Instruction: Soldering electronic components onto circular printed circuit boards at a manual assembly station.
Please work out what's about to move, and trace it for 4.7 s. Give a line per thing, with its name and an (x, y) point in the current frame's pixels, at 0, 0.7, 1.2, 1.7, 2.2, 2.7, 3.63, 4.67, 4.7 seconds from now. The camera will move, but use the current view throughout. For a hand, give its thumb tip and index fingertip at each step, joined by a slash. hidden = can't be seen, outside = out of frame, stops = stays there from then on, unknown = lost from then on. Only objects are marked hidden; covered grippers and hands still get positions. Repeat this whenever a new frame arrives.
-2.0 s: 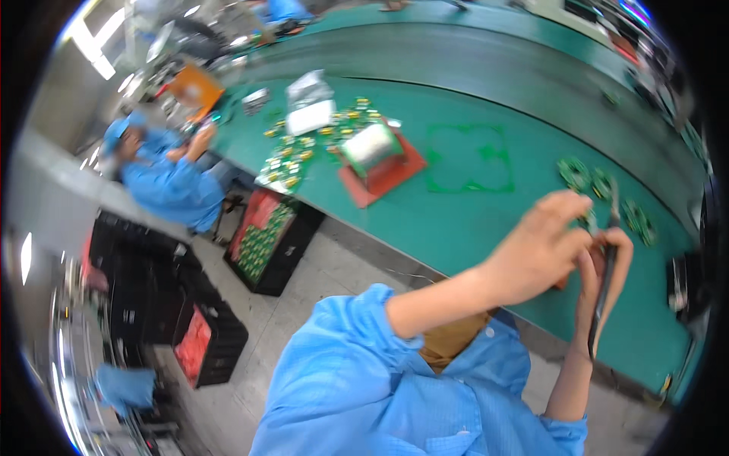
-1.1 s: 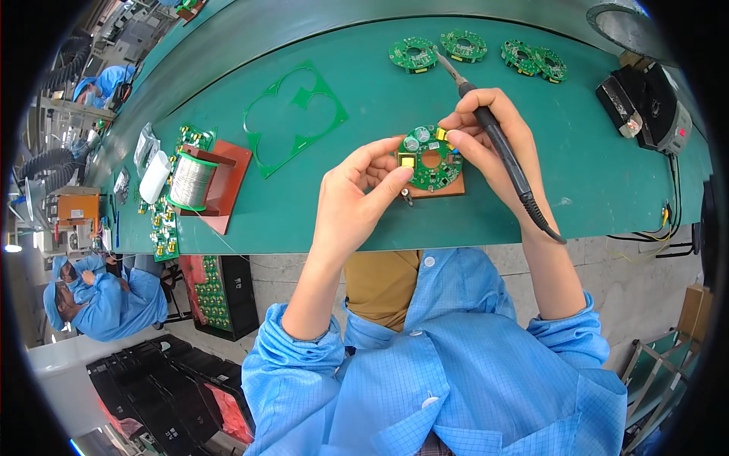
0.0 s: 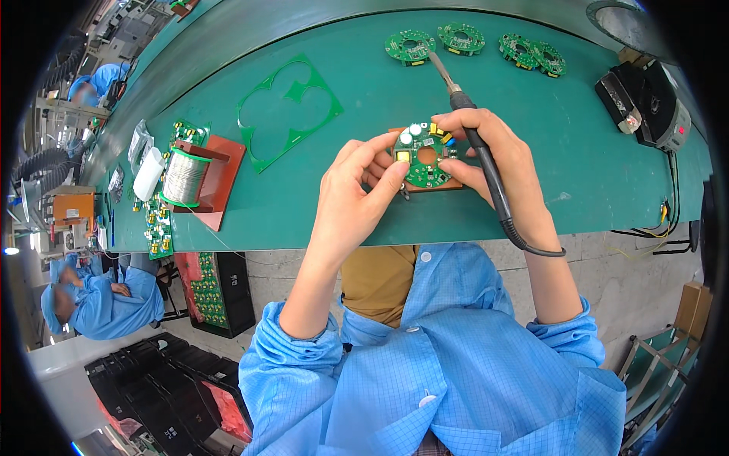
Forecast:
black-handled soldering iron: (473, 129) (478, 134) (469, 135) (460, 137) (470, 136) (466, 134) (461, 129) (456, 135) (457, 136)
left hand: (404, 166)/(398, 136) (406, 161)/(406, 131) (404, 165)/(397, 137) (401, 170)/(391, 140) (402, 164)/(401, 135) (399, 163)/(400, 133) (404, 160)/(403, 127) (385, 212)/(381, 189) (383, 218)/(380, 196)
right hand: (447, 163)/(448, 127) (454, 167)/(453, 134) (449, 164)/(443, 133) (440, 164)/(434, 134) (449, 168)/(442, 133) (446, 167)/(440, 132) (444, 164)/(440, 129) (438, 168)/(434, 132) (437, 169)/(432, 133)

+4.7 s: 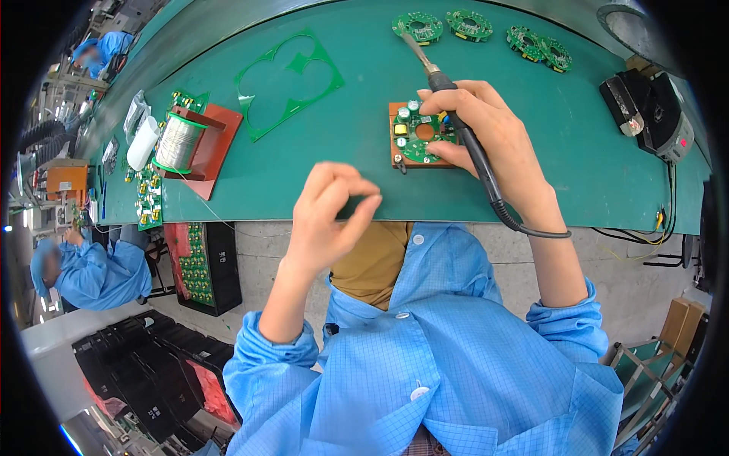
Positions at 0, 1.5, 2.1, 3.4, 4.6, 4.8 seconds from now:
black-handled soldering iron: (458, 114) (477, 94) (644, 155) (501, 152) stops
silver solder wire: (231, 226) (231, 226) hidden (274, 204) stops
left hand: (378, 192)/(376, 170) (428, 172)/(422, 135) (349, 244)/(344, 231) (382, 161)/(377, 160) (389, 161)/(386, 160) (390, 160)/(388, 159)
right hand: (435, 145)/(433, 108) (452, 93)/(455, 76) (638, 147)/(646, 135) (508, 151)/(494, 146) (507, 141)/(490, 142) (504, 141)/(490, 142)

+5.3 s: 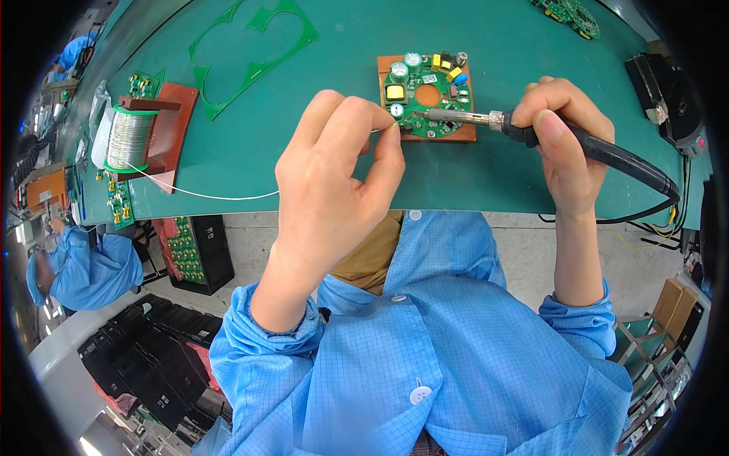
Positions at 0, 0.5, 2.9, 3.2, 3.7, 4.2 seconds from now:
black-handled soldering iron: (527, 129) (527, 129) (545, 127) (598, 121) hidden (628, 138)
silver solder wire: (243, 198) (234, 203) hidden (221, 222) (208, 225) (230, 227)
left hand: (387, 131)/(386, 129) (374, 137)/(370, 139) unknown
right hand: (536, 119)/(515, 115) (532, 117)/(514, 113) (559, 108)/(534, 106) (626, 118)/(597, 103) unknown

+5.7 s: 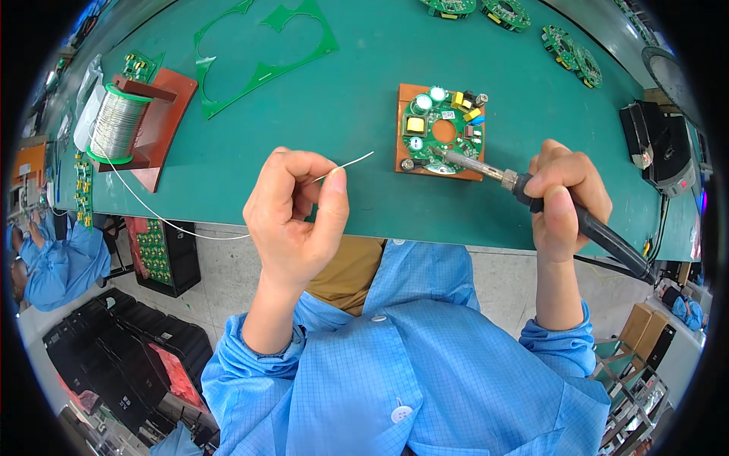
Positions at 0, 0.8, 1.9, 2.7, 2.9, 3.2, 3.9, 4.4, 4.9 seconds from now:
round green circuit board: (443, 131) (443, 131) (476, 108) (443, 136) (442, 124) (439, 127) (436, 129) (436, 136) (429, 135)
black-handled soldering iron: (535, 194) (523, 98) (555, 123) (564, 120) (567, 120) (554, 119) (545, 117) (533, 118) (532, 116)
silver solder wire: (219, 238) (239, 247) (215, 232) stops
left hand: (336, 172)/(327, 175) (405, 178)/(413, 167) (442, 143)/(421, 101) (386, 165)/(387, 98) (402, 169)/(391, 105) (398, 176)/(439, 176) (402, 191)/(426, 194) (412, 192)/(446, 208) (396, 184)/(432, 193)
right hand: (549, 191)/(532, 185) (479, 96)/(489, 68) (504, 123)/(528, 97) (483, 147)/(539, 114) (495, 148)/(541, 109) (499, 152)/(535, 107) (490, 146)/(522, 107) (481, 135)/(510, 108) (482, 135)/(507, 107)

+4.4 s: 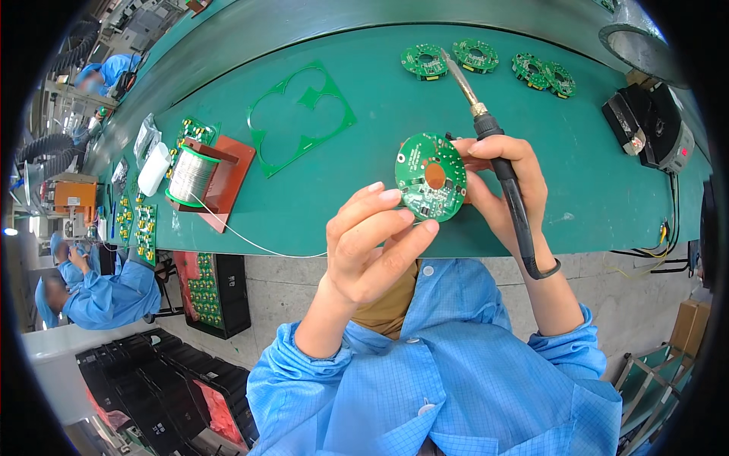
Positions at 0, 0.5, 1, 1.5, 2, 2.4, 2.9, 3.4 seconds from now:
round green circuit board: (431, 177) (428, 177) (377, 66) (363, 42) stops
black-handled soldering iron: (494, 146) (495, 144) (528, 147) (521, 135) (517, 140) (543, 181) (535, 197) (538, 176)
left hand: (417, 219)/(435, 224) (407, 216)/(425, 216) (373, 90)/(369, 79) (186, 213)/(185, 210) (159, 236)/(159, 237) (148, 185)/(139, 184) (136, 228)/(132, 227) (131, 236)/(126, 237)
right hand: (462, 169)/(472, 145) (463, 169)/(472, 144) (499, 152)/(507, 124) (505, 139)/(500, 121) (503, 143)/(496, 128) (527, 185)/(527, 170) (515, 201)/(519, 191) (518, 209)/(522, 204)

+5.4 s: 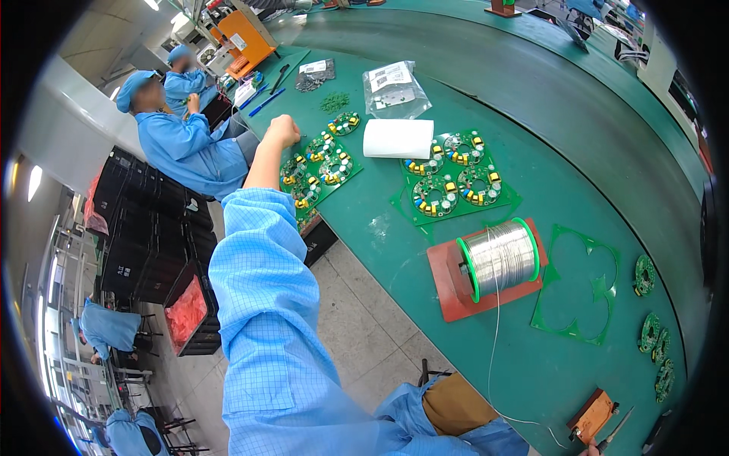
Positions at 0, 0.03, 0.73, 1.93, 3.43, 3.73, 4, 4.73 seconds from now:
black-handled soldering iron: (604, 442) (603, 443) (602, 444) (598, 447) outside (586, 454) outside outside
left hand: (296, 141)/(296, 136) (296, 140)/(296, 136) (294, 138)/(293, 137) (299, 132)/(299, 131) (506, 148)/(498, 141) (606, 341)/(608, 331) (606, 335)/(614, 321) (580, 406)/(581, 401)
right hand: (585, 449)/(590, 447) (585, 449)/(590, 447) (585, 449)/(589, 446) (583, 450)/(588, 446) (579, 451)/(579, 451) (581, 447)/(584, 447) (576, 449)/(581, 452) (570, 450)/(578, 454)

